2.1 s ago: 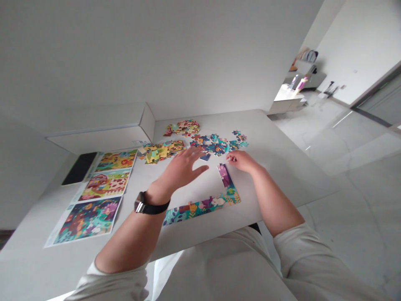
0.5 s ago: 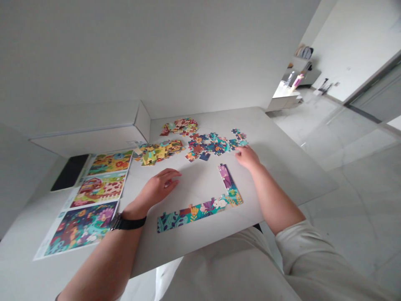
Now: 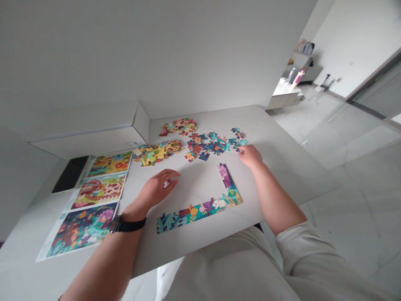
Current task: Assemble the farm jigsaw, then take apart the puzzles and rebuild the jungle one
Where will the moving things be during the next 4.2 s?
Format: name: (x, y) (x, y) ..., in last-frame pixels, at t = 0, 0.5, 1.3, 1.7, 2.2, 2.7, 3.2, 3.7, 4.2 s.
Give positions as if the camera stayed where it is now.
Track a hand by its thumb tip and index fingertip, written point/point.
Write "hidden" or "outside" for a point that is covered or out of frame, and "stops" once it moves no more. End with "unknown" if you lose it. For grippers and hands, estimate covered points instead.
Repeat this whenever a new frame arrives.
dark teal corner puzzle piece: hidden (242, 148) (221, 156) (223, 156) (223, 156) (224, 157) (216, 161) (220, 155) (220, 157)
left hand: (176, 181)/(180, 177) (179, 178)/(182, 173) (201, 167)/(203, 159) (202, 172)/(205, 164) (200, 155)/(202, 151) (206, 151)/(206, 146) (213, 160)/(210, 159) (218, 177)/(220, 173) (221, 182)/(224, 175)
right hand: (240, 152)/(238, 149) (241, 150)/(241, 148) (227, 157)/(225, 158) (227, 156)/(223, 154) (225, 156)/(222, 154) (223, 157)/(220, 157) (217, 159)/(216, 155) (222, 154)/(224, 152) (223, 156)/(224, 153)

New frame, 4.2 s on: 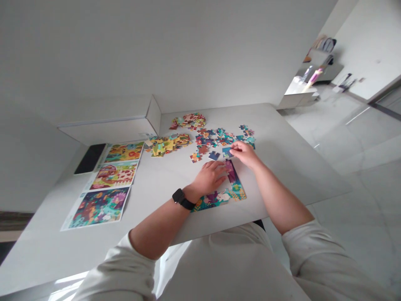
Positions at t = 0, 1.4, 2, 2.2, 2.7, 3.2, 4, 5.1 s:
left hand: (226, 176)/(229, 170) (227, 175)/(228, 165) (227, 176)/(228, 164) (227, 176)/(228, 165) (226, 175)/(227, 163) (211, 169)/(211, 156) (206, 168)/(206, 158) (190, 170)/(193, 161)
right hand: (229, 151)/(230, 149) (230, 156)/(227, 157) (235, 152)/(232, 150) (236, 152)/(233, 149) (230, 157)/(227, 157) (249, 143)/(245, 142) (254, 147)/(251, 144) (250, 150)/(250, 146)

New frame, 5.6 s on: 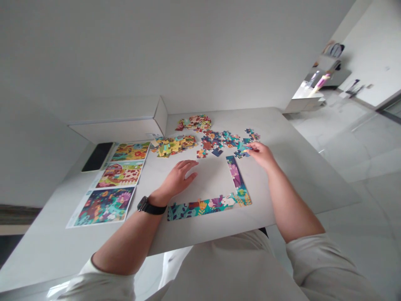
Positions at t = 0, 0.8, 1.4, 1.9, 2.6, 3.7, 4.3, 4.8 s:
teal leaf-patterned puzzle piece: (247, 149) (215, 167) (206, 166) stops
blue edge puzzle piece: hidden hidden hidden hidden hidden (228, 133) (232, 127) (220, 147)
left hand: (196, 173)/(199, 165) (210, 182)/(215, 170) (202, 179)/(206, 170) (200, 177)/(206, 168) (195, 169)/(199, 163) (191, 169)/(198, 164) (193, 169)/(199, 164) (212, 156)/(209, 152)
right hand: (246, 151)/(245, 147) (216, 166)/(214, 162) (227, 161)/(223, 162) (235, 156)/(231, 156) (232, 137)/(231, 137) (229, 138)/(225, 132) (230, 129)/(236, 128) (222, 152)/(227, 149)

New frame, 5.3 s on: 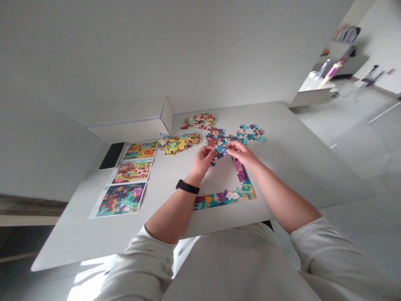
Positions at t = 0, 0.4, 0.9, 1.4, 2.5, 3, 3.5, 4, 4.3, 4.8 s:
teal leaf-patterned puzzle piece: (212, 163) hidden hidden hidden hidden hidden (209, 162) (214, 160) (217, 160) (219, 159)
blue edge puzzle piece: (221, 148) (225, 154) (227, 157) stops
left hand: (217, 150)/(214, 152) (221, 156)/(221, 152) (223, 163)/(226, 155) (222, 162)/(226, 156) (224, 162)/(228, 157) (224, 163)/(228, 159) (209, 165)/(209, 158) (213, 164)/(215, 157) (215, 163)/(219, 159) (217, 162)/(219, 159)
right hand: (225, 152)/(226, 148) (227, 153)/(227, 151) (228, 153)/(227, 151) (235, 148)/(234, 147) (235, 157)/(231, 157) (234, 157)/(229, 156) (232, 160)/(228, 157) stops

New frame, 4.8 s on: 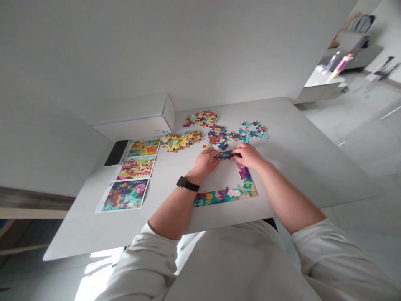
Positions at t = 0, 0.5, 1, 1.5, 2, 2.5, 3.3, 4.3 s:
left hand: (218, 159)/(221, 156) (219, 160)/(223, 159) (219, 161)/(222, 159) (219, 161)/(222, 160) (223, 164)/(226, 160) (223, 166)/(226, 160) (191, 203)/(192, 195) (199, 172)/(201, 165)
right hand: (233, 157)/(230, 155) (233, 157)/(230, 154) (233, 157)/(230, 155) (233, 157)/(230, 155) (244, 150)/(234, 148) (244, 152)/(235, 153) (240, 167)/(234, 158) (246, 153)/(243, 150)

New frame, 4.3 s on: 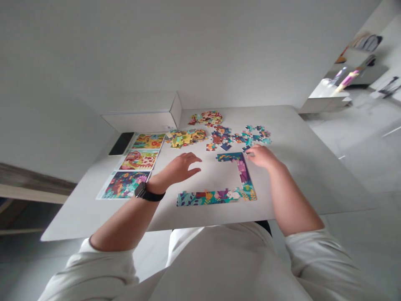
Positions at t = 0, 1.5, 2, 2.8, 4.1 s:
left hand: (201, 169)/(202, 163) (207, 160)/(211, 153) (206, 160)/(211, 153) (206, 158)/(210, 151) (205, 160)/(211, 156)
right hand: (248, 155)/(245, 152) (238, 149)/(237, 141) (237, 153)/(233, 148) (261, 144)/(262, 140) (252, 147)/(250, 144)

